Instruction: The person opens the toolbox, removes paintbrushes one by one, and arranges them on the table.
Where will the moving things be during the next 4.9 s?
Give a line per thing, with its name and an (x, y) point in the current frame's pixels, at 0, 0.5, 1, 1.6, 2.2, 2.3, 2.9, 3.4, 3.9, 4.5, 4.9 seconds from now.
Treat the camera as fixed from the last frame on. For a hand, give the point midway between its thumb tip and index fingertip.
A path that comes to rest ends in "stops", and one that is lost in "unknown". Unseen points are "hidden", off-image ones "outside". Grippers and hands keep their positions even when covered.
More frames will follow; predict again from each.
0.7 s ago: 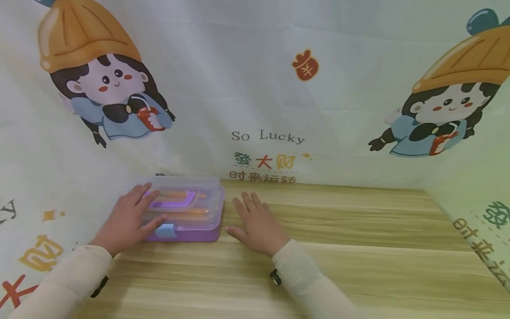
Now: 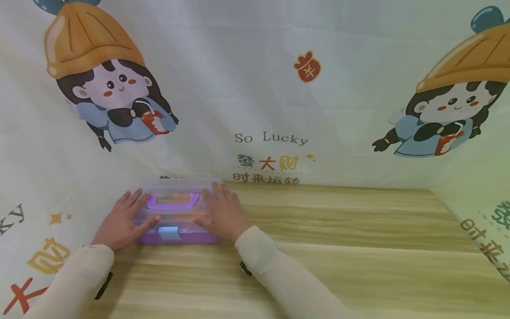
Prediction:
purple toolbox with clear lid: (175, 212) (175, 213) (175, 213) (178, 214) (183, 214) (184, 215) (191, 216) (197, 217) (204, 219) (212, 220) (223, 221)
left hand: (155, 202) (157, 202) (157, 204) (161, 206) (165, 206) (166, 207) (173, 208) (179, 209) (186, 211) (194, 212) (203, 213)
right hand: (197, 200) (188, 202) (187, 204) (191, 205) (195, 206) (196, 207) (203, 207) (209, 209) (216, 210) (224, 211) (233, 212)

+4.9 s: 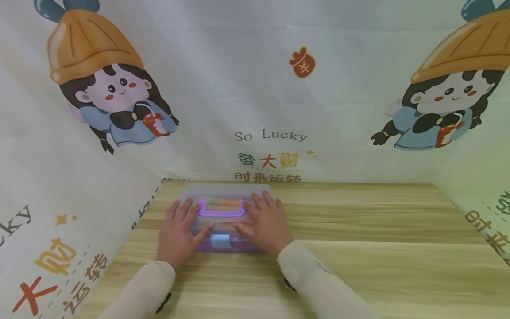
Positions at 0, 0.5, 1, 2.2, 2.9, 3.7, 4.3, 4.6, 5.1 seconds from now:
purple toolbox with clear lid: (224, 219) (233, 219) (246, 219) (277, 219) (289, 221) stops
left hand: (204, 211) (213, 211) (227, 210) (257, 210) (269, 213) (271, 215) stops
right hand: (234, 210) (244, 210) (257, 211) (288, 210) (300, 212) (304, 214) stops

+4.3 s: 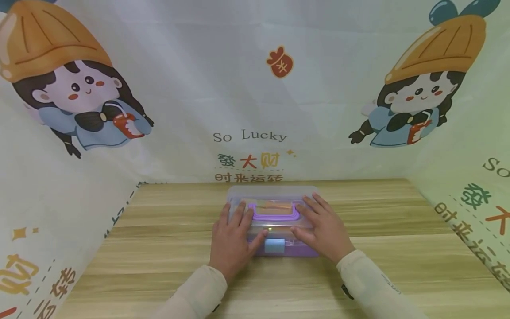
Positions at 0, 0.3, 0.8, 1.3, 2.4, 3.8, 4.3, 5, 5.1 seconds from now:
left hand: (254, 215) (253, 216) (253, 217) (254, 219) (253, 223) (255, 228) (263, 240) stops
right hand: (285, 213) (286, 213) (286, 214) (286, 215) (286, 219) (286, 222) (273, 239) stops

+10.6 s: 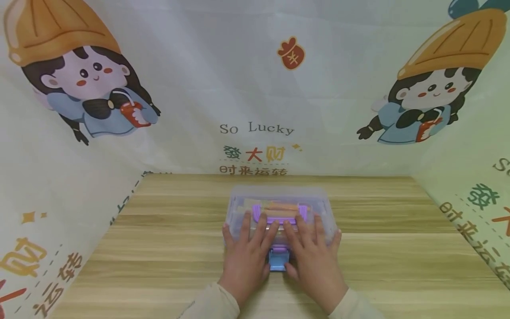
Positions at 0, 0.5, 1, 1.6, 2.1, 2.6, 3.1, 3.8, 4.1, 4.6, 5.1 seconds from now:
right hand: (276, 238) (277, 236) (279, 236) (278, 235) (283, 235) (283, 234) (283, 234) (283, 231) (284, 232) (287, 225) (287, 214)

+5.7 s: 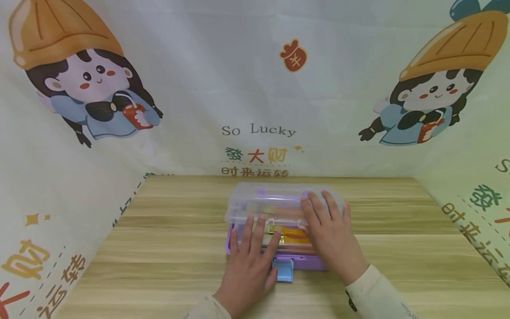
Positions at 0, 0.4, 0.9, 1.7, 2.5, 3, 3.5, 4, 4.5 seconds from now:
left hand: (270, 244) (268, 246) (267, 247) (272, 244) (274, 238) (274, 238) (274, 238) (274, 236) (274, 234)
right hand: (292, 208) (293, 203) (294, 193) (295, 182) (294, 175) (294, 172) (292, 169) (291, 167) (284, 183)

